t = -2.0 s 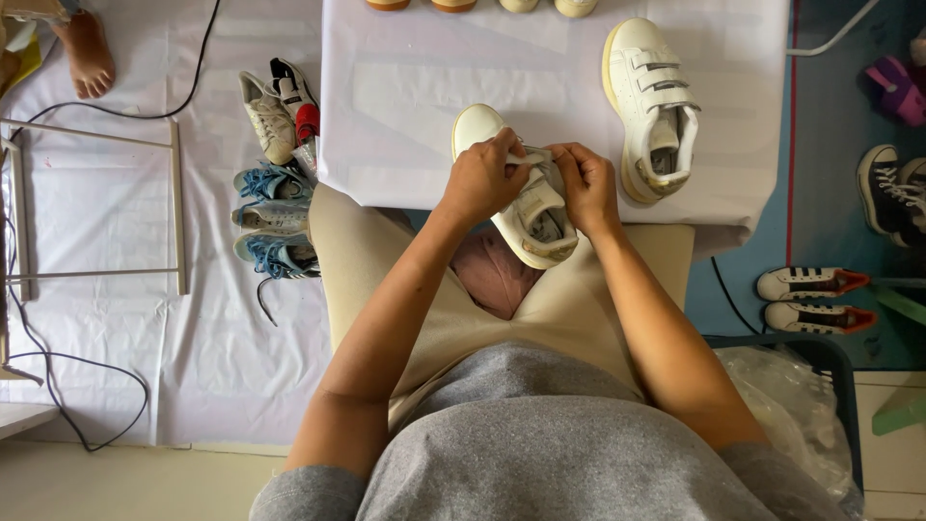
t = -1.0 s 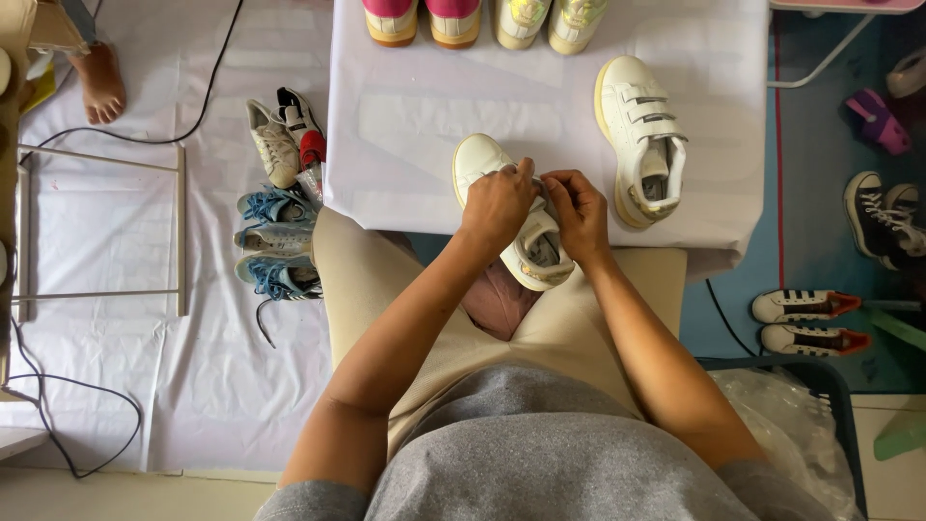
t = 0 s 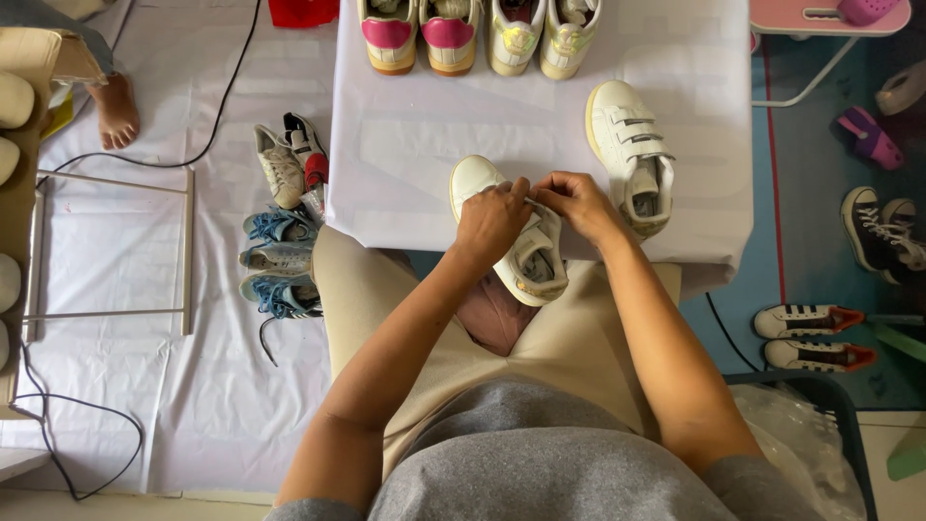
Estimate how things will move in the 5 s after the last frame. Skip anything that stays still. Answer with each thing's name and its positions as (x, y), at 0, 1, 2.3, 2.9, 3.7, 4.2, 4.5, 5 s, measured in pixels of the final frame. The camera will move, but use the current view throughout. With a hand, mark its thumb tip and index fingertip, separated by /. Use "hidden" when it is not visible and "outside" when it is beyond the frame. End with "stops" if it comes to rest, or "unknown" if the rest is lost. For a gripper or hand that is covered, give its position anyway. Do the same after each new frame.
white velcro-strap sneaker: (508, 232) (508, 233) (508, 233) (506, 186) stops
left hand: (525, 203)/(519, 200) (527, 205)/(519, 200) (528, 206)/(523, 195) (519, 185)/(525, 169) (528, 209)/(523, 192) (526, 206)/(516, 188) stops
right hand: (522, 192)/(523, 195) (531, 196)/(530, 198) (534, 193)/(531, 200) (555, 206)/(551, 211) (549, 205)/(545, 216) (561, 208)/(567, 222) (562, 211)/(569, 224) (564, 217)/(567, 226)

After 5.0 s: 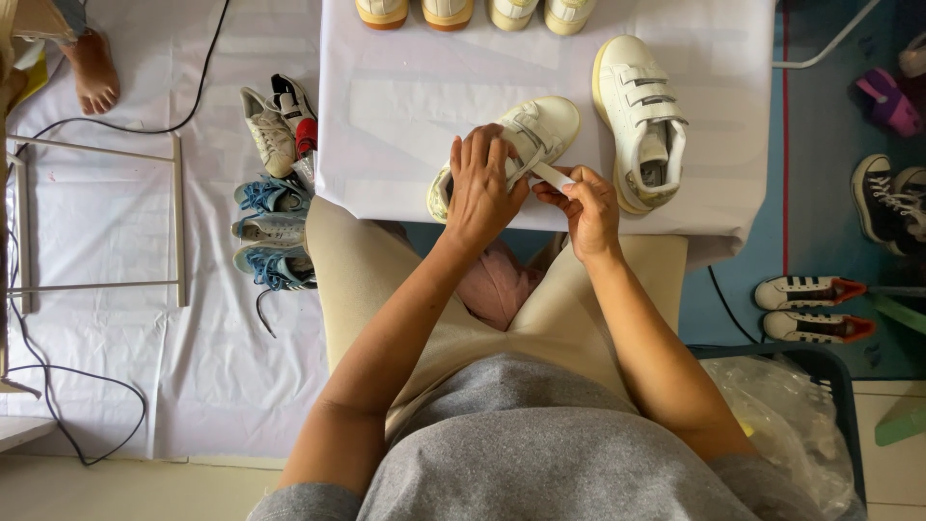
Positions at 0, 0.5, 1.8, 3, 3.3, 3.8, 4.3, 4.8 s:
white velcro-strap sneaker: (503, 158) (504, 156) (530, 175) stops
left hand: (522, 180)/(511, 159) (529, 171)/(506, 151) (530, 224)/(520, 172) stops
right hand: (564, 187)/(568, 196) (576, 162)/(576, 183) (555, 150)/(537, 141) (562, 151)/(545, 144) (561, 150)/(559, 140) (652, 134)/(619, 116) (595, 154)/(612, 151) (527, 196)/(536, 167)

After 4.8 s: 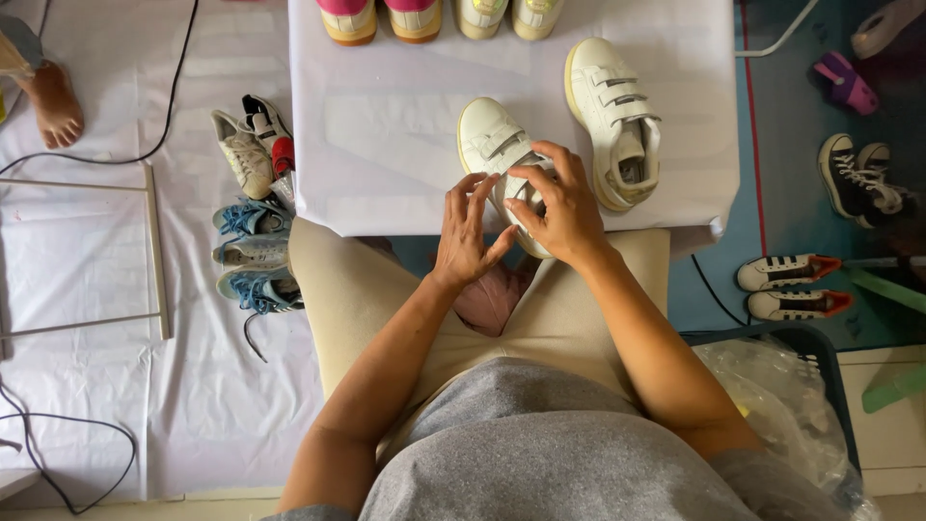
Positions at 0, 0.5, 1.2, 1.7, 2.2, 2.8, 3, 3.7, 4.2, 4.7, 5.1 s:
left hand: (518, 228)/(496, 174) (519, 228)/(495, 175) (542, 253)/(525, 190) (541, 250)/(526, 192) (507, 192)/(502, 155) (509, 159)/(516, 158) (515, 180)/(518, 168) (532, 175)/(516, 165) (537, 172)/(518, 163) (537, 180)/(529, 175) (534, 189)/(530, 174)
right hand: (508, 200)/(515, 171) (504, 192)/(514, 176) (526, 171)/(531, 168) (603, 134)/(587, 149) (593, 129)/(582, 141) (537, 161)/(544, 155) (540, 169)/(540, 157) (548, 158)/(535, 154) (553, 162)/(544, 156) (559, 175)/(550, 164) (547, 184)/(544, 171)

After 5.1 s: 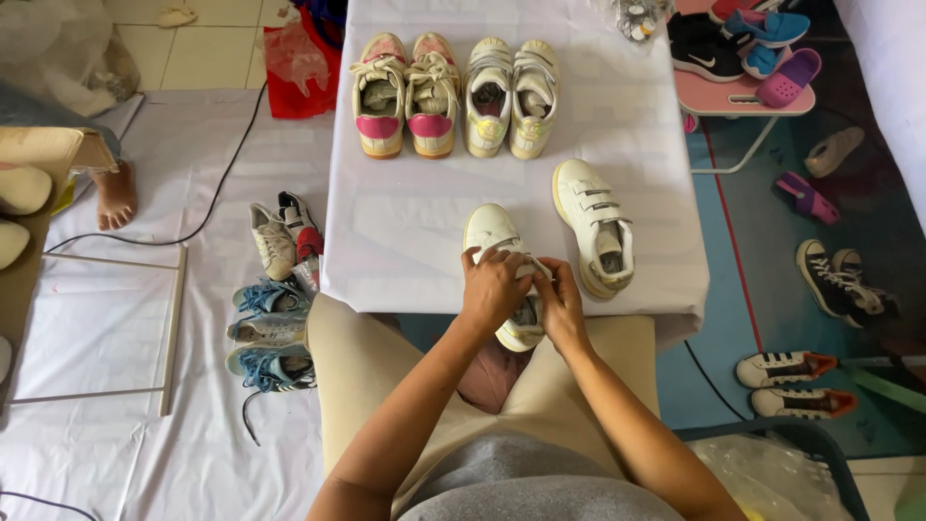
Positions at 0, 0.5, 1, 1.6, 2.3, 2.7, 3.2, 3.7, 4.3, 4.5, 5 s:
white velcro-strap sneaker: (505, 276) (505, 278) (506, 276) (507, 274) (502, 275) (503, 277) (504, 278) (504, 279) (504, 279) (504, 281) (507, 296)
left hand: (528, 276)/(525, 264) (530, 277)/(521, 266) (539, 275)/(533, 264) (541, 278)/(531, 272) (536, 278)/(530, 269) (536, 279)/(527, 271) (535, 275)/(533, 262) (534, 276)/(529, 265) (535, 279)/(527, 267) (535, 279)/(526, 266) (529, 311)/(533, 295)
right hand: (539, 272)/(536, 262) (539, 272)/(533, 260) (557, 267)/(546, 264) (555, 263)/(543, 266) (545, 264)/(530, 264) (543, 265)/(530, 261) (545, 268)/(535, 263) (543, 254)/(537, 264) (539, 259)/(536, 269) (535, 254)/(532, 260) (534, 298)/(531, 309)

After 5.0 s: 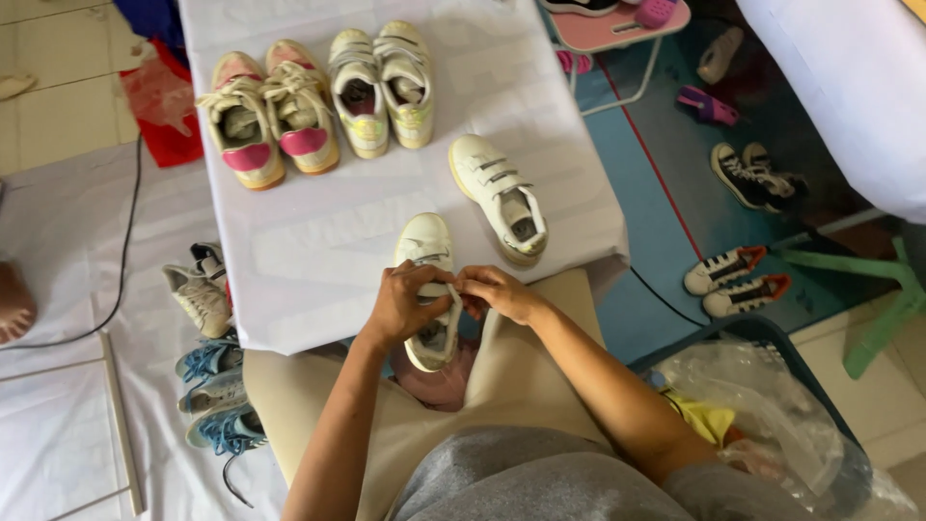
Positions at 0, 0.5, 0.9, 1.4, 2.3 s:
left hand: (453, 301)/(452, 284) (451, 287)/(454, 267) (447, 287)/(447, 266) (454, 285)/(455, 267) (452, 278)/(457, 264)
right hand: (457, 285)/(458, 297) (458, 259)/(454, 261) (458, 264)/(458, 275) (461, 257)/(462, 260) (471, 256)/(468, 268)

